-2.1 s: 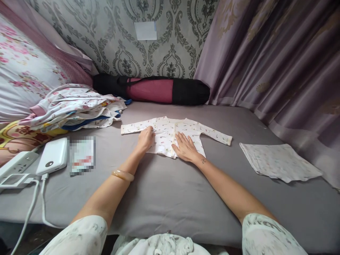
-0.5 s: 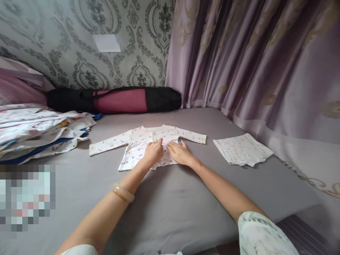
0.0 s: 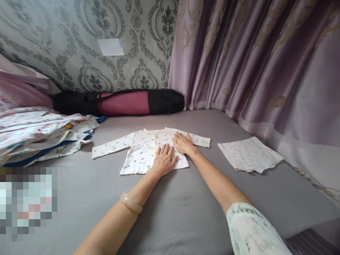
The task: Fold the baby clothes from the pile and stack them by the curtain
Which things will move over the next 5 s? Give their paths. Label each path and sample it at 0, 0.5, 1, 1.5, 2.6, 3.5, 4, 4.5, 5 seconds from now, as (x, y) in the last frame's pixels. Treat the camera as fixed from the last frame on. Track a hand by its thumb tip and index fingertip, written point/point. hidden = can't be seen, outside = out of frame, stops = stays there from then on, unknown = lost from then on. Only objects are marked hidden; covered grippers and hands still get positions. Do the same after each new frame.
left hand: (177, 156)/(173, 147) (177, 156)/(173, 148) (177, 156)/(173, 147) (177, 156)/(173, 148) (181, 139)/(178, 130) (177, 138)/(172, 127) (152, 133)/(152, 131) (154, 135)/(154, 131) (150, 137)/(152, 131)
right hand: (173, 139)/(173, 134) (198, 135)/(195, 134) (207, 143)/(206, 141) (199, 123)/(200, 122) (207, 123)/(206, 122) (183, 118)/(182, 118) (168, 123)/(166, 124) (183, 117)/(177, 118) (168, 133)/(172, 128)

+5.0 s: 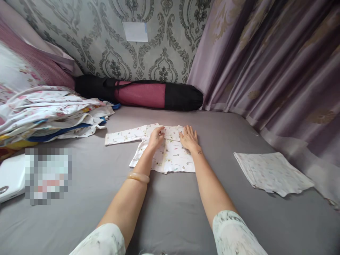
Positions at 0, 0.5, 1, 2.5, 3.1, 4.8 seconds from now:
left hand: (162, 134)/(165, 128) (161, 138)/(165, 131) (164, 138)/(168, 134) (146, 129)/(147, 127) (121, 128)/(118, 127) (119, 127)/(116, 126)
right hand: (180, 133)/(185, 127) (180, 133)/(186, 129) (175, 133)/(180, 128) (152, 136)/(159, 129) (155, 132)/(161, 126) (160, 131)/(159, 128)

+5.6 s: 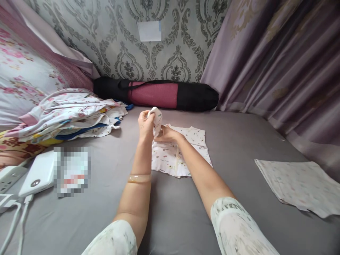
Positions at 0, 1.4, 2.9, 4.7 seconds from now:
left hand: (155, 112)/(151, 113) (159, 142)/(160, 138) (171, 133)/(167, 128) (165, 126)/(165, 125)

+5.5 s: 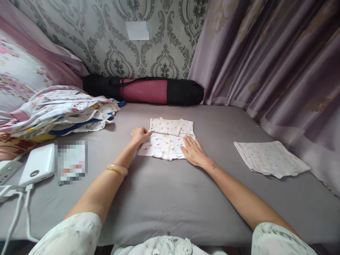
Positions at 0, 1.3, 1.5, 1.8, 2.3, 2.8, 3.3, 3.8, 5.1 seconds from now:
white patterned long-sleeved baby shirt: (169, 139) (171, 139) (170, 140) (171, 133) (172, 128) stops
left hand: (151, 132)/(147, 135) (141, 155)/(149, 149) (144, 148)/(149, 146) (150, 134)/(152, 133) (154, 123)/(157, 120) (152, 123)/(156, 119) (151, 120)/(151, 122) (152, 119)/(150, 121) (168, 123)/(169, 119)
right hand: (182, 147)/(184, 138) (200, 155)/(192, 151) (196, 148)/(192, 148) (193, 135)/(191, 134) (190, 122)/(188, 120) (190, 122)/(188, 121) (192, 123)/(193, 123) (192, 121)/(193, 120) (172, 124)/(171, 118)

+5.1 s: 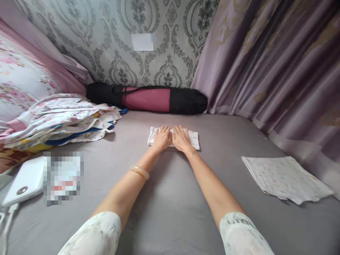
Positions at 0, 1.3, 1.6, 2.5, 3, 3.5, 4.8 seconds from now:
left hand: (170, 134)/(171, 130) (171, 136)/(169, 130) (170, 136)/(167, 131) (162, 134)/(156, 130) (158, 133)/(153, 129) (165, 135)/(161, 130) (167, 130)/(167, 128)
right hand: (175, 135)/(173, 129) (175, 137)/(176, 130) (177, 137)/(177, 132) (184, 136)/(189, 132) (190, 136)/(194, 132) unknown

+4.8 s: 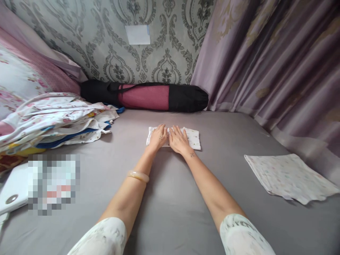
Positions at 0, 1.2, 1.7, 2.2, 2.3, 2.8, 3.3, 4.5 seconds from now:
white patterned long-sleeved baby shirt: (174, 138) (174, 138) (174, 138) (173, 137) (173, 137) (175, 135) (176, 130) (173, 141)
left hand: (166, 129)/(167, 126) (168, 134)/(167, 130) (163, 133)/(167, 131) (162, 132)/(160, 126) (162, 132)/(159, 128) (158, 130)/(154, 129) (153, 126)/(157, 127) (173, 141)/(170, 134)
right hand: (171, 136)/(170, 129) (181, 134)/(184, 129) (189, 133)/(186, 130) (192, 132)/(190, 127) (191, 132)/(190, 128) (195, 129)/(193, 129) (200, 133)/(194, 132) (175, 139)/(173, 132)

